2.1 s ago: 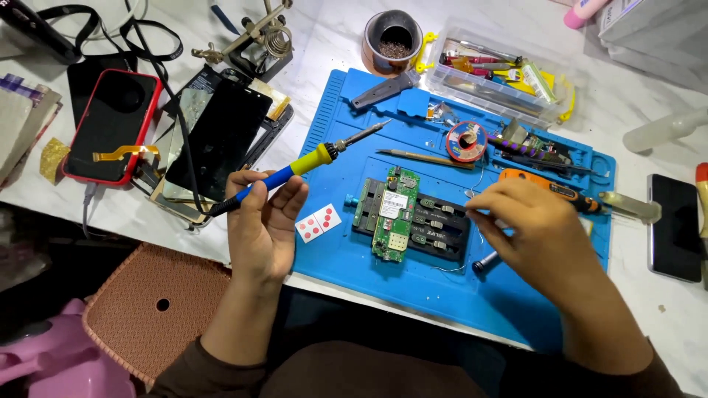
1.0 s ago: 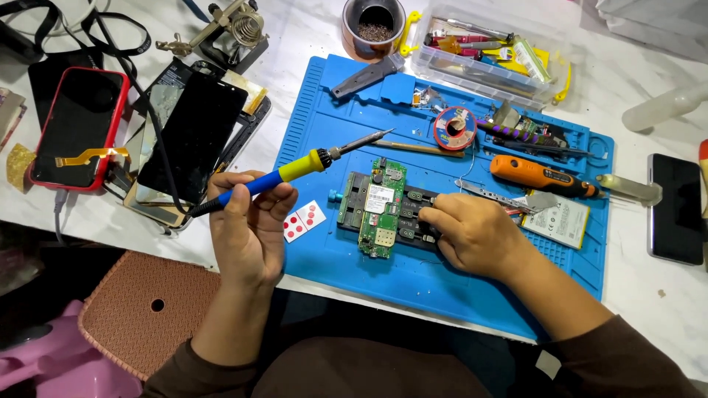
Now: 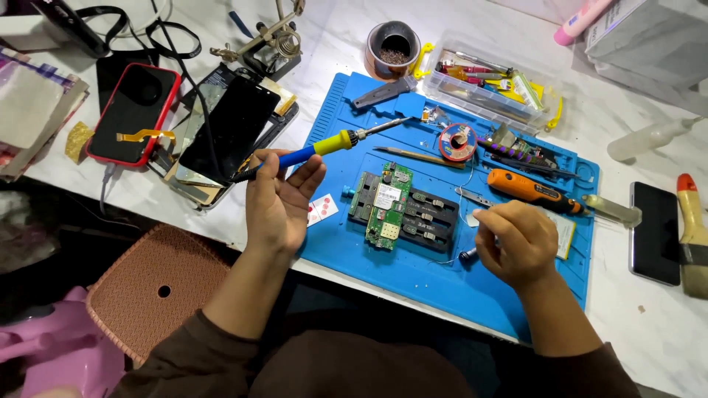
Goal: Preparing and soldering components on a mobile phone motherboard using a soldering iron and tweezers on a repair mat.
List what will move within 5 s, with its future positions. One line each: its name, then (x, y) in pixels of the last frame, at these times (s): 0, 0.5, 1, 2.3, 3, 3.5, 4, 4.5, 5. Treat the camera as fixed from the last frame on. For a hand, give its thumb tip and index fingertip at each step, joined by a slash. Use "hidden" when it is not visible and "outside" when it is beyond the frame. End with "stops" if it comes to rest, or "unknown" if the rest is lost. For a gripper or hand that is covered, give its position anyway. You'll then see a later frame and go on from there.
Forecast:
blue and yellow soldering iron: (314, 150) (209, 103) (259, 72) (265, 79) stops
left hand: (269, 154)/(280, 157) (166, 118)/(173, 117) (248, 80)/(246, 74) (344, 192)/(354, 179) (350, 198)/(358, 190) stops
right hand: (487, 215)/(475, 215) (494, 216)/(486, 213) (494, 219)/(489, 216) (458, 209)/(445, 209) (463, 208)/(441, 211) (457, 211)/(429, 216) (447, 208)/(431, 218) (451, 212)/(440, 225) (464, 217)/(438, 224)

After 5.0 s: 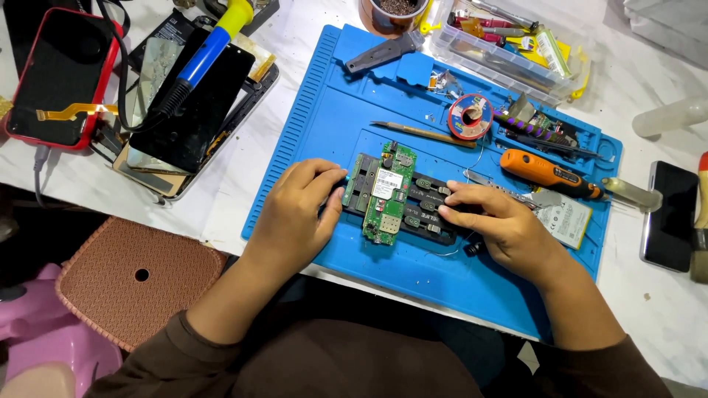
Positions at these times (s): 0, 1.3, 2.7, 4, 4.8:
right hand: (472, 209)/(441, 217) (472, 223)/(447, 206) (475, 199)/(452, 182) (409, 157)/(403, 151) (410, 158)/(404, 153)

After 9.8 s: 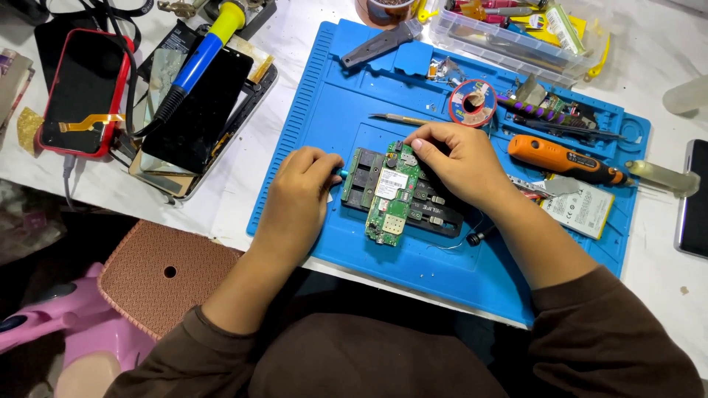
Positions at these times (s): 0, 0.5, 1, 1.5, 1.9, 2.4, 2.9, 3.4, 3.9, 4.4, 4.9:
blue and yellow soldering iron: (214, 39) (214, 39) (170, 45) (181, 191) (256, 185) (265, 183) (262, 178) (265, 175) (267, 175) (254, 172) (271, 170)
curved metal tweezers: (521, 184) (521, 184) (521, 184) (521, 184) (521, 184) (546, 148) (447, 210) (403, 231) (404, 233) (468, 206) hidden
left hand: (336, 173)/(342, 167) (242, 114)/(204, 73) (150, 59)/(152, 43) (137, 194)/(166, 171) (232, 178)/(220, 165) (254, 172)/(239, 162) (264, 171)/(247, 162) (272, 170)/(254, 160) (271, 169)/(254, 160) (242, 165)/(225, 155) (257, 164)/(237, 153)
right hand: (416, 142)/(406, 145) (416, 142)/(406, 144) (421, 145)/(409, 147) (528, 102)/(516, 101) (542, 143)/(539, 139) (567, 170)/(568, 149) (481, 231)/(475, 225) (419, 255)/(423, 243) (413, 256)/(418, 243) (500, 226)/(503, 219) (471, 233)/(474, 228)

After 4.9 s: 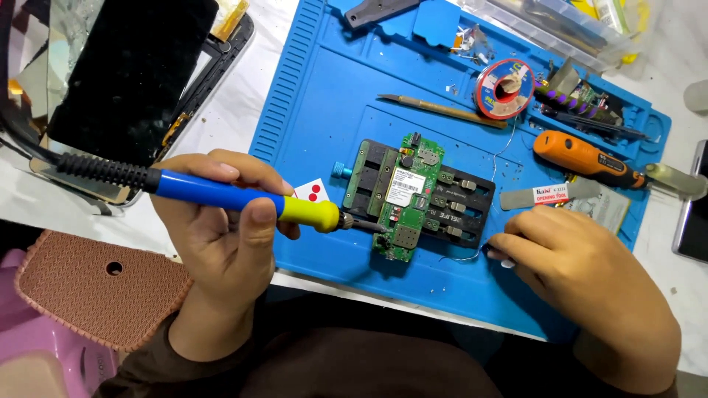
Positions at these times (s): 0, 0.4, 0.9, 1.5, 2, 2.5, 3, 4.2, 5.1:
blue and yellow soldering iron: (279, 207) (285, 207) (272, 211) (264, 218) (258, 229) (274, 220) (278, 217) (288, 208) (291, 190)
thin silver solder wire: (482, 248) (491, 213) (473, 219) (469, 213) (493, 225) (481, 230) (474, 228) (465, 225) (463, 224)
left hand: (259, 203)/(222, 179) (266, 202)/(232, 176) (261, 203)/(231, 180) (237, 213)/(213, 185) (230, 219)/(203, 193) (254, 212)/(231, 187) (266, 209)/(242, 184) (290, 202)/(262, 177) (295, 178)/(267, 161)
right hand: (501, 254)/(505, 248) (498, 260)/(491, 264) (441, 252)/(432, 255) (445, 268)/(441, 254) (494, 339)/(461, 273) (485, 343)/(450, 283) (465, 328)/(442, 279) (430, 266)/(431, 268) (427, 260)/(431, 270)

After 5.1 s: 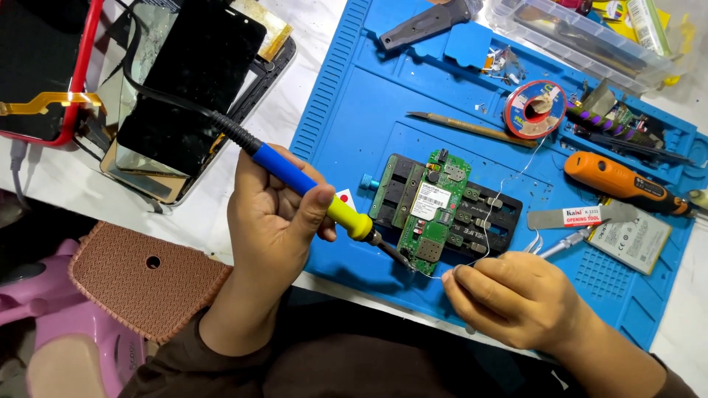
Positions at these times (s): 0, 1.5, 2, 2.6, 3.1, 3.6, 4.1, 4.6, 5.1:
blue and yellow soldering iron: (321, 198) (307, 218) stops
curved metal tweezers: hidden hidden (625, 254) (568, 292) (499, 315) (479, 311) stops
thin silver solder wire: (486, 241) (503, 238) stops
left hand: (326, 188)/(300, 171) (302, 204)/(282, 184) (300, 203)/(279, 185) (297, 206)/(275, 186) (299, 209)/(276, 185) (306, 208)/(283, 187) (310, 208)/(289, 189) stops
right hand: (447, 273)/(450, 283) (560, 344)/(532, 278) (622, 272)/(622, 259) (571, 300)/(566, 290) (468, 320)/(481, 301) (458, 310)/(468, 304) (460, 312)/(468, 302) (457, 308)/(464, 298) (457, 308)/(463, 298)

